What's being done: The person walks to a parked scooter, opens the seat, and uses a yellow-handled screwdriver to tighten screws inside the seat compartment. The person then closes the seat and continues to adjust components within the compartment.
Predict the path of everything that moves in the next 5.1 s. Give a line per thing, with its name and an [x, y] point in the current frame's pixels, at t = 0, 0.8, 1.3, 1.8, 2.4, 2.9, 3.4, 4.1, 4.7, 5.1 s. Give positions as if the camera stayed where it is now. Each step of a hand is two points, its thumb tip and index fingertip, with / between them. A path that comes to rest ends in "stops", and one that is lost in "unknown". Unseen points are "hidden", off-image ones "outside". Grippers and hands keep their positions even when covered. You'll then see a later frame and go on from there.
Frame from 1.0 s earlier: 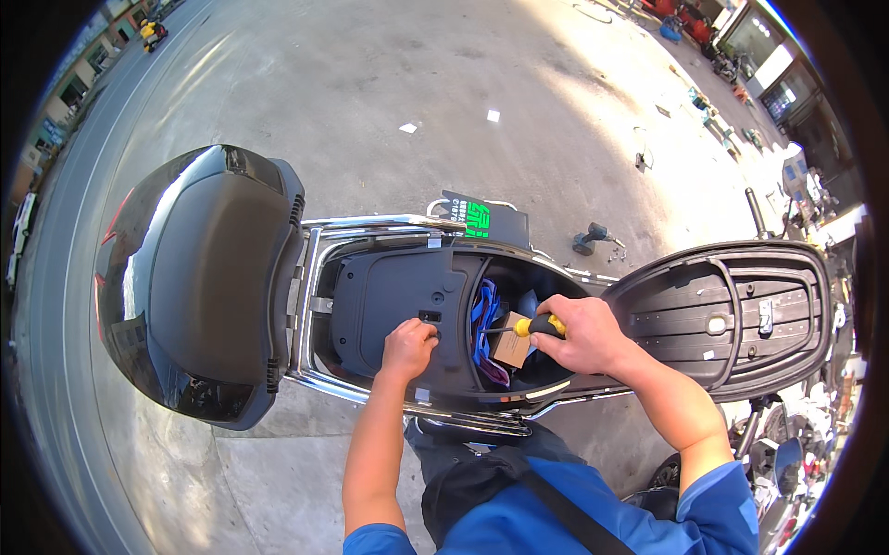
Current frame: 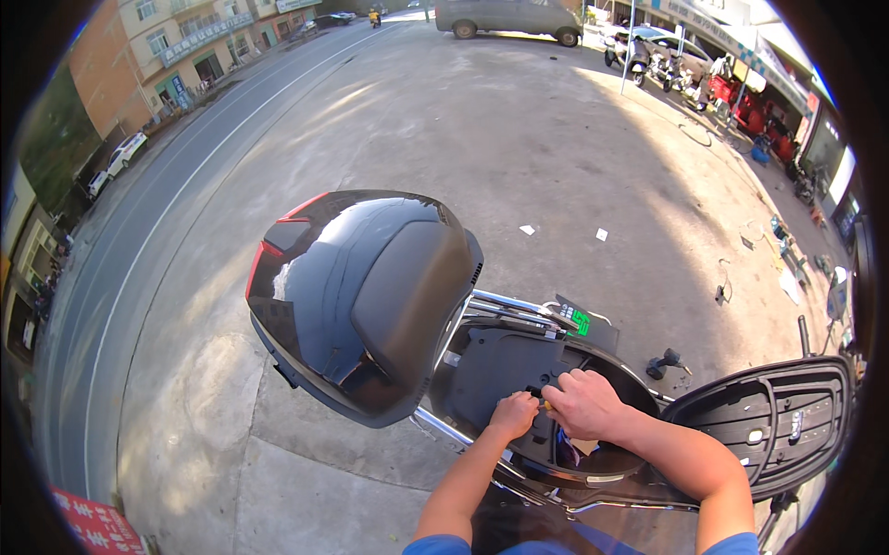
yellow-handled screwdriver: [547, 405] [557, 400] stops
left hand: [536, 411]/[532, 408] [535, 412]/[533, 408] [481, 426]/[472, 423] [471, 423]/[470, 419] stops
right hand: [562, 413]/[558, 397] [558, 407]/[565, 394] [567, 400]/[578, 388] [566, 409]/[562, 389] [567, 409]/[577, 394] [561, 401]/[566, 383] [565, 399]/[565, 380] [569, 401]/[567, 391] [574, 401]/[571, 384] [558, 398]/[561, 386]

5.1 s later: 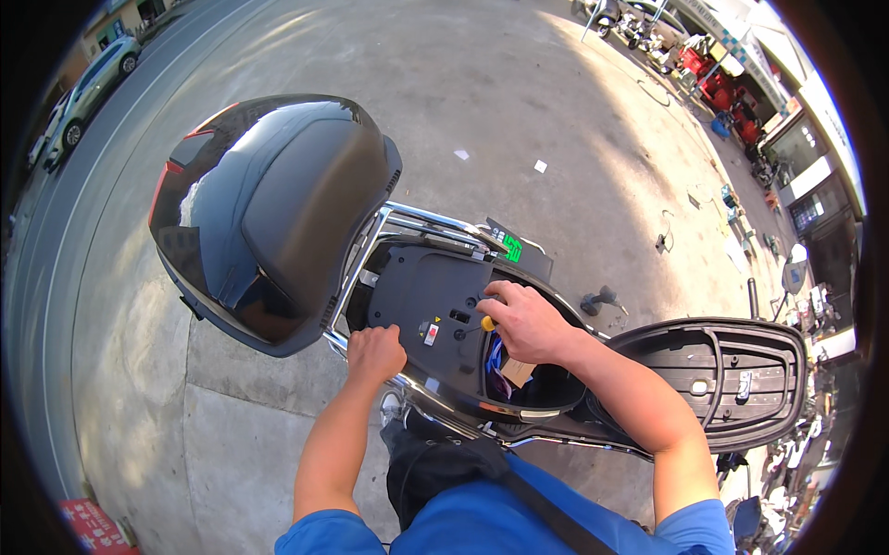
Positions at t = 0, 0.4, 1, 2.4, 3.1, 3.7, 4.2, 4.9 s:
yellow-handled screwdriver: [489, 323] [490, 327] [488, 322] [483, 323] [498, 306] [502, 304] [501, 294] [490, 289]
left hand: [390, 345]/[390, 343] [391, 344]/[390, 342] [394, 344]/[390, 341] [419, 317]/[419, 310] [439, 329]/[439, 315] [454, 320]/[455, 310] [470, 308]/[472, 300] [468, 310]/[468, 300]
right hand: [486, 323]/[488, 310] [498, 330]/[498, 313] [491, 322]/[492, 302] [481, 318]/[505, 315] [509, 311]/[513, 294] [519, 316]/[513, 297] [519, 303]/[503, 290] [500, 290]/[505, 279]

